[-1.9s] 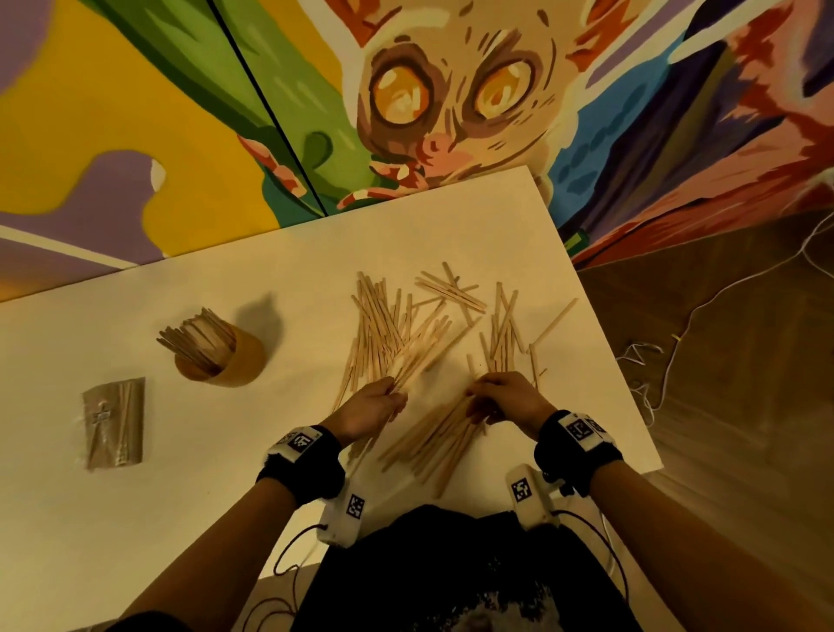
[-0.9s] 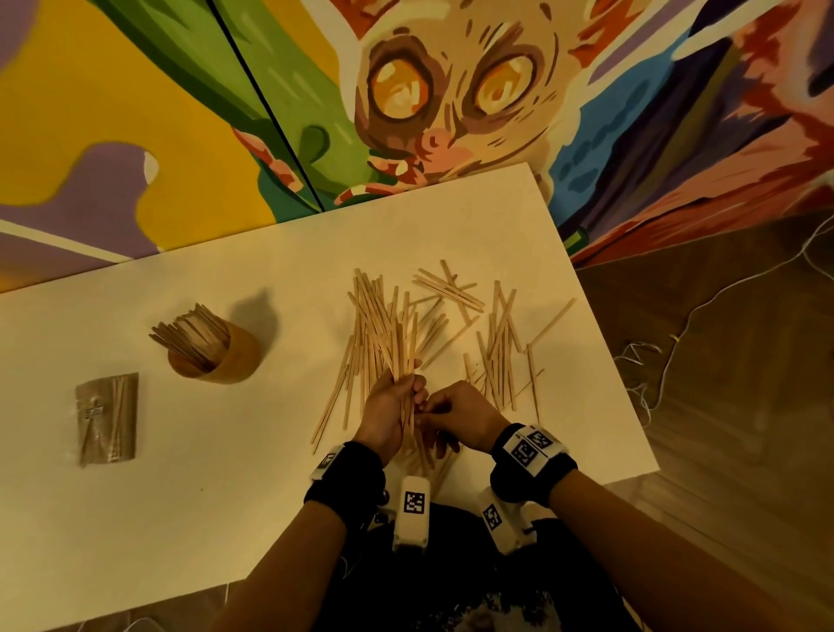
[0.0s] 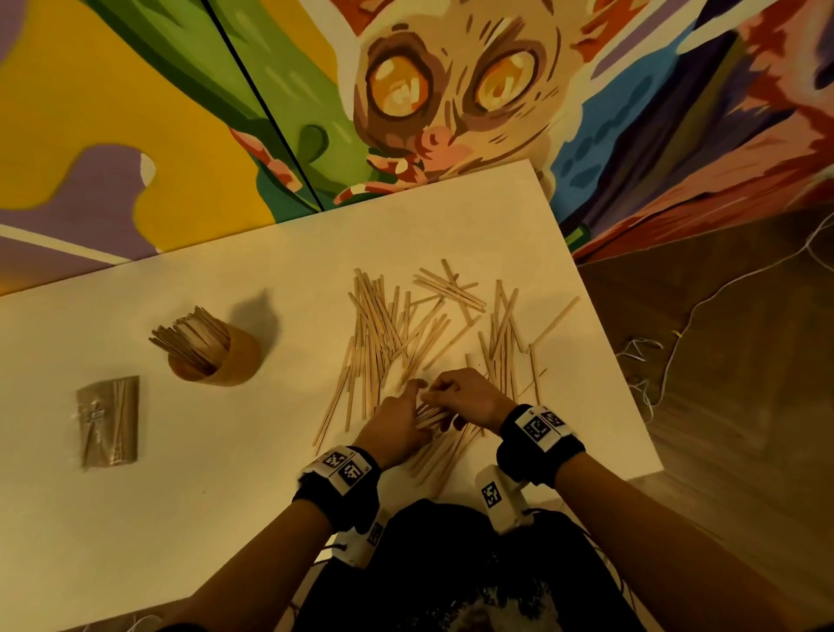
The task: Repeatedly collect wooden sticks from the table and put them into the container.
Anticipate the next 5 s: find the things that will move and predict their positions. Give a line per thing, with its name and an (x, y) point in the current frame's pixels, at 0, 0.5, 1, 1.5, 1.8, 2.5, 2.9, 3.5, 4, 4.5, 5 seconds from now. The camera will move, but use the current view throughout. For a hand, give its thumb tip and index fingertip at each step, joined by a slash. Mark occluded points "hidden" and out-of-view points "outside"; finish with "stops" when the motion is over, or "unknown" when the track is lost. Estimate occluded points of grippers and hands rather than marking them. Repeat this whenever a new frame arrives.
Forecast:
bunch of wooden sticks: (427, 416) (430, 419) (417, 414) (416, 418) (402, 423) (313, 445) (247, 455) (152, 349) (200, 339) hidden hidden
left hand: (433, 430)/(427, 384) (442, 428)/(429, 358) (379, 388)/(396, 412) (396, 403)/(407, 412) (384, 415)/(394, 416) (286, 436)/(308, 437) (231, 456)/(243, 451) (134, 342)/(139, 343) (209, 354)/(220, 353) (192, 325)/(192, 323) (424, 446)/(414, 420)
right hand: (424, 394)/(429, 404) (424, 415)/(421, 413) (448, 402)/(445, 402) (425, 397)/(420, 404) (410, 408)/(409, 408) (320, 433)/(320, 433) (262, 440)/(264, 436) (314, 424)/(306, 433) (359, 448)/(351, 456) (430, 449)/(421, 460) (479, 463)/(471, 469)

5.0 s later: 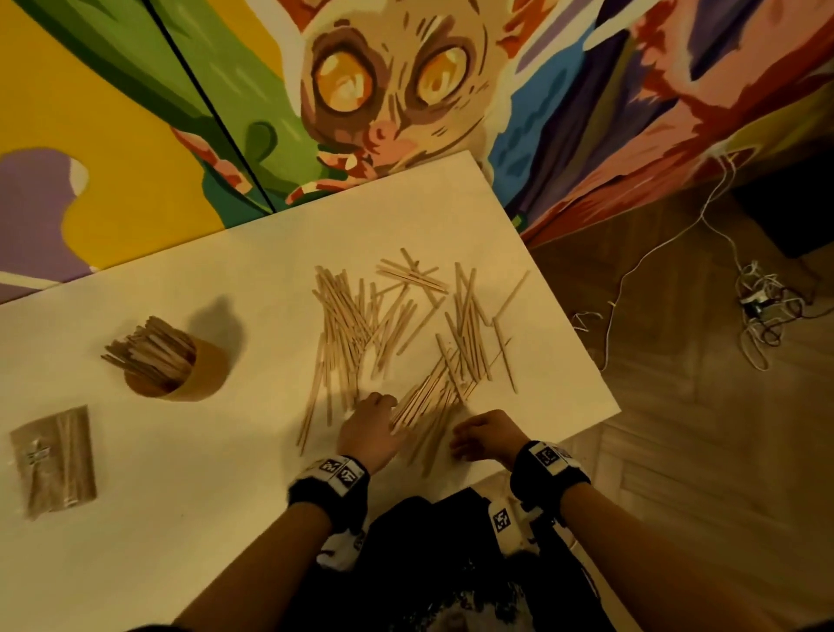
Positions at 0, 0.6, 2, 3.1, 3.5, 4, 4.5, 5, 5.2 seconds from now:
bunch of wooden sticks: (430, 397) (442, 397) (414, 405) (311, 458) (260, 491) (201, 517) (177, 524) (168, 527) (159, 533)
left hand: (409, 426)/(395, 404) (435, 414)/(412, 393) (401, 452)/(399, 435) (310, 486)/(311, 487) (284, 502)/(287, 516) (241, 510)/(230, 494) (212, 510)/(205, 475) (218, 525)/(219, 487) (175, 531)/(184, 531)
right hand: (462, 433)/(456, 440) (460, 416)/(455, 425) (477, 413)/(472, 423) (353, 399)/(347, 424) (284, 454)/(280, 479) (205, 513)/(213, 503) (189, 515)/(200, 501) (191, 516)/(194, 512) (211, 507)/(218, 501)

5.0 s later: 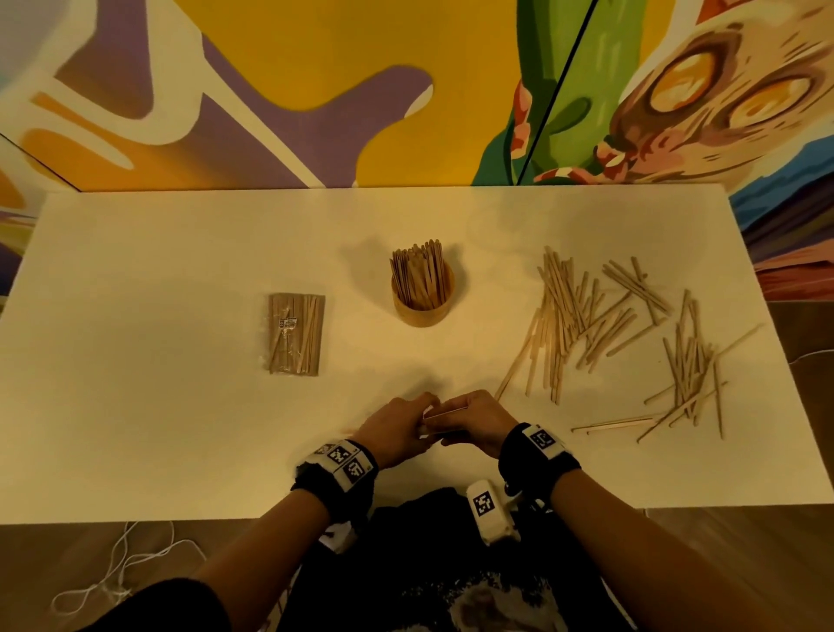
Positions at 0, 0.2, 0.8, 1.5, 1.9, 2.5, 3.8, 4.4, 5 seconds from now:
bunch of wooden sticks: (427, 424) (426, 426) (423, 404) (420, 393) (418, 389) (428, 371) hidden hidden hidden
bunch of wooden sticks: (560, 306) (560, 306) (560, 306) (560, 306) (560, 306) (560, 306) (560, 306) (560, 306) (577, 291)
left hand: (436, 440)/(437, 409) (416, 430)/(412, 433) (408, 392)/(412, 395) (416, 401)/(420, 389) (415, 390)/(419, 384) (416, 369)/(418, 365) (456, 272)/(441, 265) (545, 324)/(515, 320) (595, 316)/(555, 291)
right hand: (427, 423)/(424, 420) (445, 423)/(442, 420) (429, 384)/(423, 394) (430, 385)/(426, 385) (431, 387)/(428, 382) (442, 377)/(438, 367) (671, 453)/(660, 456) (686, 450)/(689, 466) (688, 452)/(693, 471)

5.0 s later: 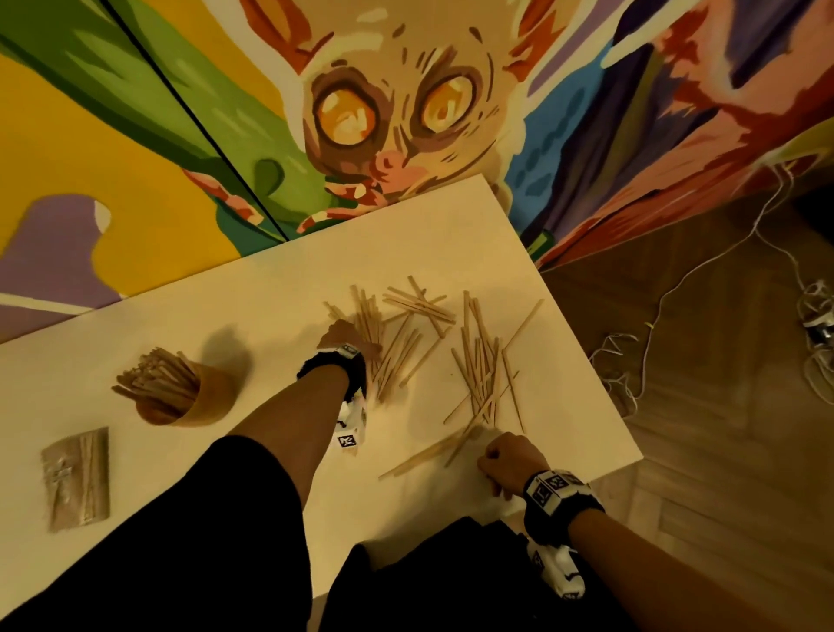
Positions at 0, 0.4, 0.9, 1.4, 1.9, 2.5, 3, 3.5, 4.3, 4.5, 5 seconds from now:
bunch of wooden sticks: (364, 328) (362, 340) (327, 365) (361, 433) (341, 484) (183, 477) (103, 490) (95, 483) (163, 498) (165, 504) (166, 512)
left hand: (383, 350)/(347, 334) (364, 357)/(351, 346) (328, 358)/(334, 364) (366, 449)/(369, 458) (345, 509)/(336, 516) (208, 465)/(191, 510) (127, 459)/(108, 501) (121, 456)/(114, 496) (182, 518)/(154, 549) (179, 512)/(162, 538) (183, 516)/(178, 501)
right hand: (484, 463)/(489, 484) (486, 463)/(487, 482) (480, 456)/(482, 471) (422, 412)/(422, 429) (348, 451)/(343, 477) (256, 433)/(257, 457) (181, 518)/(200, 569) (163, 519)/(153, 561) (147, 423)/(150, 452) (144, 471)/(152, 492) (139, 516)/(147, 513)

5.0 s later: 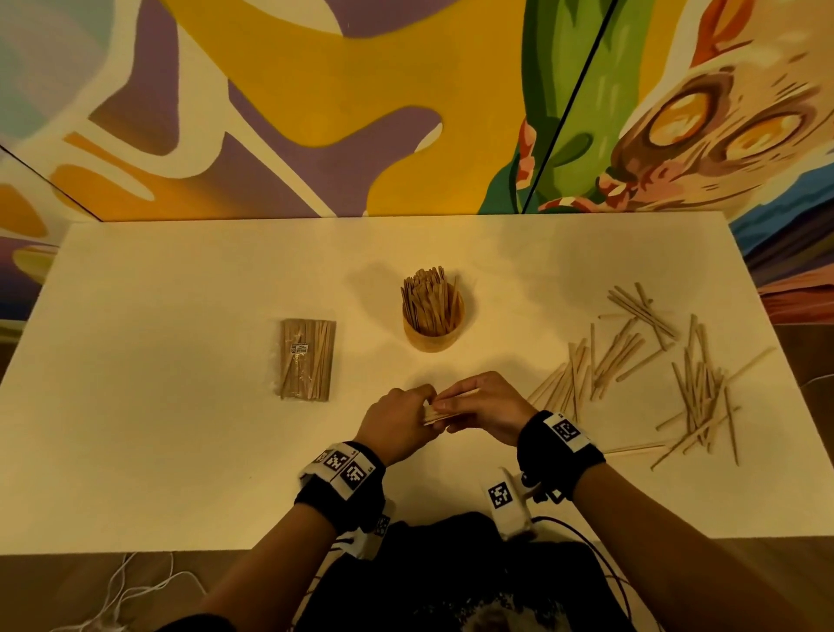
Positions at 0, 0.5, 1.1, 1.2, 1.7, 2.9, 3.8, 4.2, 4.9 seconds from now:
bunch of wooden sticks: (437, 412) (425, 394) (426, 391) (428, 392) (437, 388) (439, 297) hidden hidden hidden
bunch of wooden sticks: (593, 367) (593, 367) (593, 367) (593, 367) (593, 367) (593, 367) (593, 367) (617, 358) (601, 380)
left hand: (448, 421)/(434, 407) (418, 372)/(427, 391) (414, 373)/(424, 382) (417, 374)/(426, 384) (438, 388)/(442, 379) (445, 310)/(441, 314) (568, 397)/(527, 377) (641, 389)/(594, 352) (589, 401)/(595, 381)
right hand: (434, 406)/(430, 406) (440, 387)/(434, 384) (441, 384)/(435, 379) (442, 385)/(436, 381) (452, 382)/(447, 382) (654, 451)/(640, 458) (716, 476)/(712, 488) (716, 469)/(712, 488) (717, 466)/(720, 485)

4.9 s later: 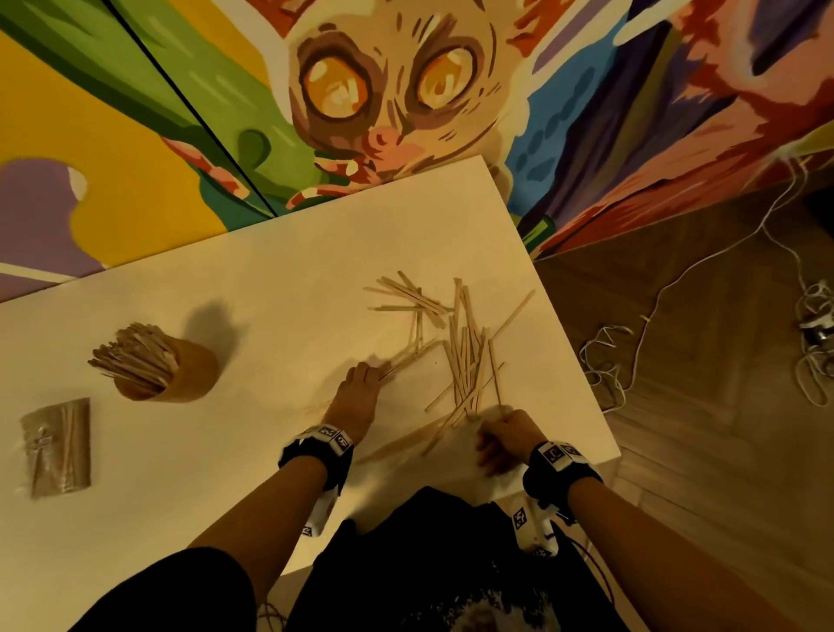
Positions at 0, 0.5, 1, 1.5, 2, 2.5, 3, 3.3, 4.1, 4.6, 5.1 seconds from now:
bunch of wooden sticks: (388, 369) (367, 362) (392, 421) (340, 435) (226, 453) (134, 476) (102, 479) (116, 472) (151, 487) (168, 482) (151, 483)
left hand: (366, 400)/(376, 374) (365, 379)/(363, 382) (383, 434)/(377, 445) (348, 439)/(341, 457) (248, 422)/(254, 449) (129, 441)/(131, 463) (107, 453)/(127, 453) (122, 452)/(134, 464) (166, 489)/(177, 463) (187, 479)/(185, 428) (112, 479)/(131, 482)
right hand: (483, 432)/(482, 452) (465, 421)/(466, 444) (408, 380)/(401, 403) (405, 371)/(395, 373) (241, 501)/(243, 487) (183, 563)/(203, 559) (117, 555)/(136, 558) (161, 506)/(162, 489) (133, 485)/(137, 478) (143, 487)/(151, 485) (181, 468)/(181, 467)

